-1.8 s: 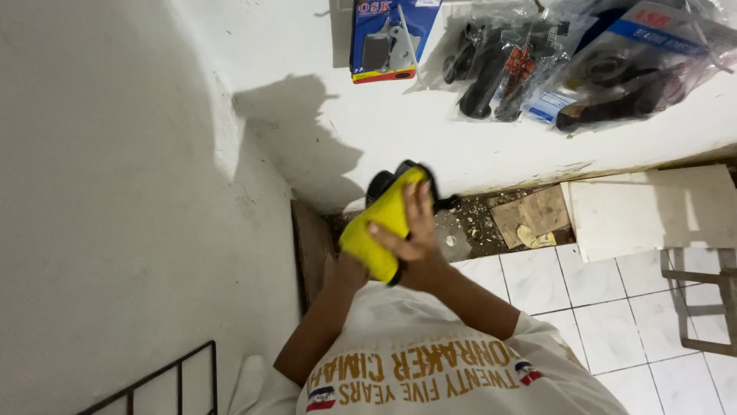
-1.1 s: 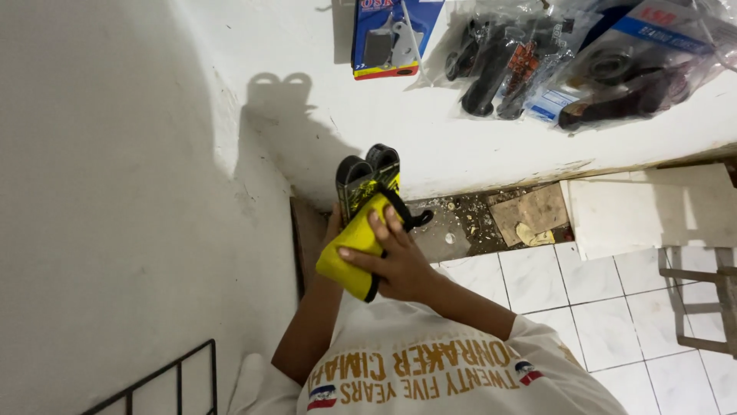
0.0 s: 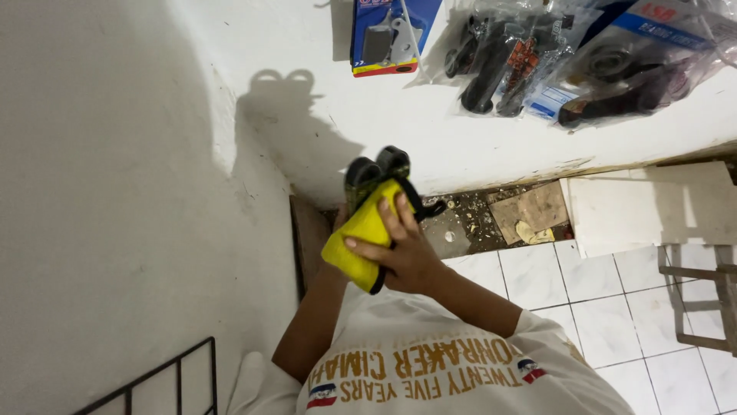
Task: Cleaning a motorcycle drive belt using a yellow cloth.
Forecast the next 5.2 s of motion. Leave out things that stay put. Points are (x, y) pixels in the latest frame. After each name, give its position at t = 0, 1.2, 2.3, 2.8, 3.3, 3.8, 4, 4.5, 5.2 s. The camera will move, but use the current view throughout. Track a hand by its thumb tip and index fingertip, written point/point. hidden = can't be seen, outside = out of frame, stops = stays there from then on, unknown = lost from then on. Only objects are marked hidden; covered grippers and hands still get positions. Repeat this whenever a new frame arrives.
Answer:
drive belt in yellow and black sleeve: (373, 179) (385, 177) (387, 179) (384, 176) (380, 176) (372, 184) (374, 186) (370, 195) (375, 202)
yellow cloth with black trim: (368, 235) (377, 232) (372, 241) (382, 221) (394, 211) (391, 212) (367, 244) (369, 255) (400, 227)
left hand: (344, 204)/(377, 199) (354, 214)/(380, 205) (356, 214)/(383, 203) (352, 212)/(385, 206) (362, 219)/(381, 206) (346, 208)/(378, 197) (342, 205)/(374, 195) stops
right hand: (367, 262)/(351, 244) (357, 268)/(359, 239) (355, 268)/(353, 246) (371, 235)/(362, 219) (381, 225)/(378, 200) (380, 237)/(376, 208) (361, 273)/(347, 253) (365, 288)/(346, 267) (383, 261)/(382, 230)

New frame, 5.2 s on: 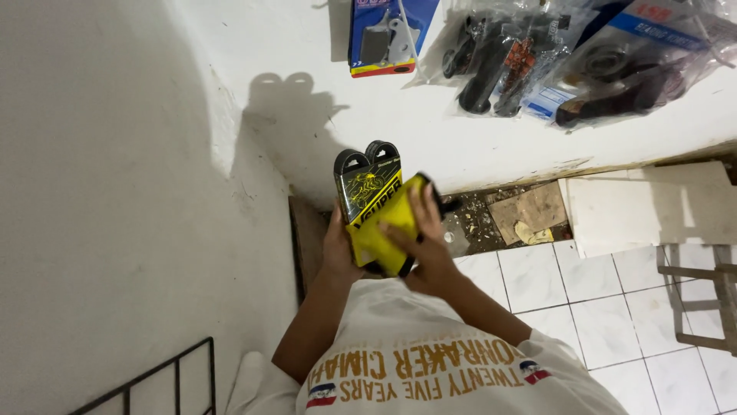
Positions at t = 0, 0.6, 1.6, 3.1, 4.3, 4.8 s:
drive belt in yellow and black sleeve: (371, 202) (362, 200) (366, 202) (355, 199) (348, 195) (356, 194)
yellow cloth with black trim: (395, 226) (379, 259) (375, 262) (396, 229) (373, 259) (370, 245)
left hand: (336, 201)/(366, 189) (327, 198)/(357, 185) (331, 199)/(358, 187) (319, 193)/(359, 173) (312, 193)/(353, 170) (326, 203)/(357, 192)
right hand: (379, 260)/(377, 229) (373, 288)/(360, 270) (373, 287)/(357, 274) (378, 263)/(383, 231) (366, 287)/(355, 269) (362, 276)/(354, 253)

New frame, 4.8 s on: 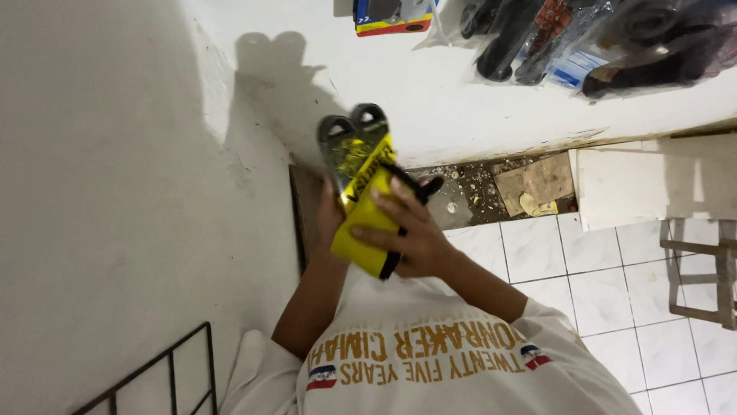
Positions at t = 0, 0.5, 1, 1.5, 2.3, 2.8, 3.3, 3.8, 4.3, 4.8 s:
drive belt in yellow and black sleeve: (360, 167) (368, 164) (369, 163) (363, 172) (367, 176) (368, 177) (367, 183) (367, 189) (376, 205) (362, 184)
yellow cloth with black trim: (374, 222) (375, 222) (371, 222) (374, 220) (400, 197) (400, 196) (405, 180) (413, 168) (415, 176) (382, 230)
left hand: (327, 176)/(361, 165) (334, 178)/(369, 162) (339, 179)/(378, 171) (329, 181)/(351, 167) (330, 176)/(363, 161) (331, 178)/(363, 162) (337, 178)/(374, 167) (326, 178)/(377, 167) (350, 173)/(383, 172) (350, 177)/(380, 183)
right hand: (364, 254)/(357, 231) (364, 256)/(354, 233) (361, 255)/(351, 230) (366, 246)/(355, 228) (381, 230)/(377, 201) (379, 226)/(377, 200) (380, 201)/(380, 174) (391, 197)/(392, 167) (391, 208)/(397, 173) (366, 266)/(360, 241)

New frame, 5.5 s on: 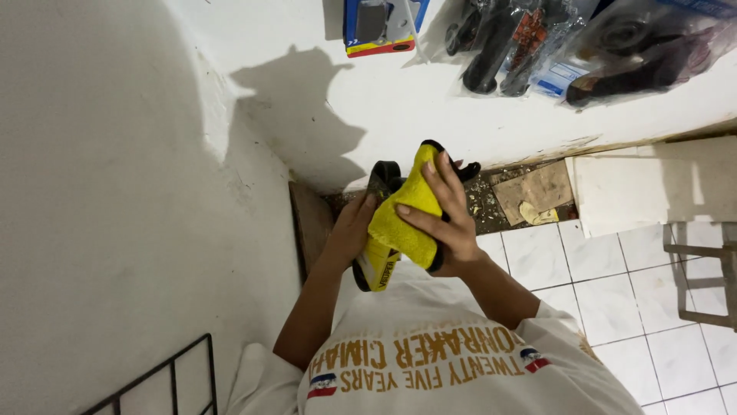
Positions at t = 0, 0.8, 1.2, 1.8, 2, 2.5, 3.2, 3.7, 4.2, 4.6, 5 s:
drive belt in yellow and black sleeve: (378, 236) (368, 198) (372, 189) (372, 186) (373, 193) (373, 190) (362, 186) (382, 185) (375, 180) (378, 178) (377, 188)
yellow cloth with black trim: (415, 207) (382, 257) (387, 240) (388, 250) (395, 215) (393, 212) (381, 225) (402, 209) (398, 204) (401, 203) (393, 235)
left hand: (370, 198)/(386, 199) (347, 179)/(373, 182) (354, 185)/(388, 191) (364, 187)/(404, 193) (354, 181)/(388, 181) (357, 184)/(394, 192) (347, 191)/(371, 182) (360, 247)/(353, 253) (331, 275)/(318, 280) (357, 216)/(358, 223) (361, 185)/(389, 178)
right hand: (393, 234)/(397, 212) (377, 289)/(365, 276) (375, 277)/(365, 256) (385, 285)/(369, 267) (379, 246)/(372, 220) (379, 237)/(368, 215) (373, 248)/(366, 211) (389, 226)/(395, 189) (382, 222)/(388, 186) (384, 220)/(392, 183) (379, 230)/(386, 228)

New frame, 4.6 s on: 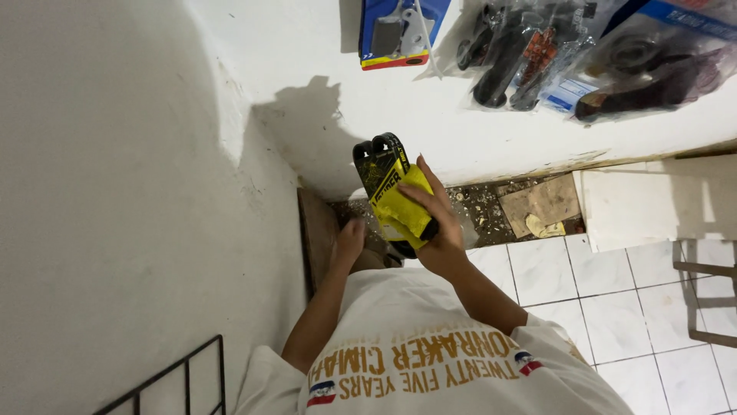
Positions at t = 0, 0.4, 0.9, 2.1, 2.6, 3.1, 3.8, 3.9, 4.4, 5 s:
drive belt in yellow and black sleeve: (385, 182) (383, 192) (384, 194) (384, 211) (369, 188) (389, 203) (394, 217) (390, 209) (392, 211) (398, 227)
yellow cloth with black trim: (407, 207) (399, 239) (398, 259) (386, 339) (396, 237) (418, 216) (433, 230) (411, 254) (418, 248) (460, 214)
left hand: (363, 220)/(364, 227) (368, 188)/(395, 182) (361, 189)/(385, 197) (362, 192)/(388, 199) (354, 189)/(383, 193) (375, 199)/(392, 197) (379, 210)/(393, 203) (369, 204)/(385, 205) (369, 202)/(383, 196) (390, 220)/(376, 201)
right hand: (390, 224)/(398, 188) (385, 234)/(391, 232) (380, 290)/(387, 267) (395, 402)/(399, 395) (381, 280)/(391, 236) (398, 228)/(406, 210) (400, 240)/(426, 224) (390, 261)/(400, 255) (407, 247)/(414, 244) (463, 237)/(448, 194)

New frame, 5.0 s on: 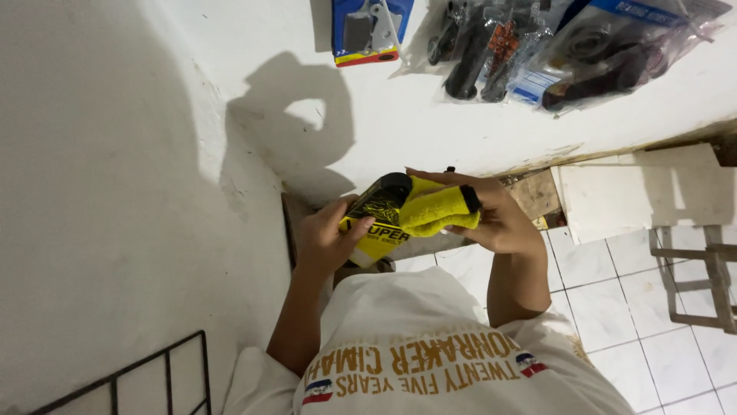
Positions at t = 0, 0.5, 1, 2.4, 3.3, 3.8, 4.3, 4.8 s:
drive belt in yellow and black sleeve: (380, 224) (381, 220) (392, 228) (377, 225) (375, 228) (375, 233) (374, 216) (361, 160)
yellow cloth with black trim: (438, 205) (461, 197) (457, 196) (449, 195) (407, 190) (399, 178) (391, 204) (371, 216)
left hand: (372, 217)/(358, 199) (364, 211)/(353, 198) (381, 223)/(365, 200) (362, 214)/(354, 210) (356, 201)/(377, 203) (361, 206)/(383, 211) (360, 202)/(383, 203) (348, 183)/(376, 185)
right hand: (442, 228)/(425, 187) (471, 222)/(456, 179) (458, 214)/(449, 194) (456, 220)/(446, 192) (381, 219)/(394, 190) (408, 239)/(385, 185) (379, 231)/(386, 192) (363, 246)/(356, 221)

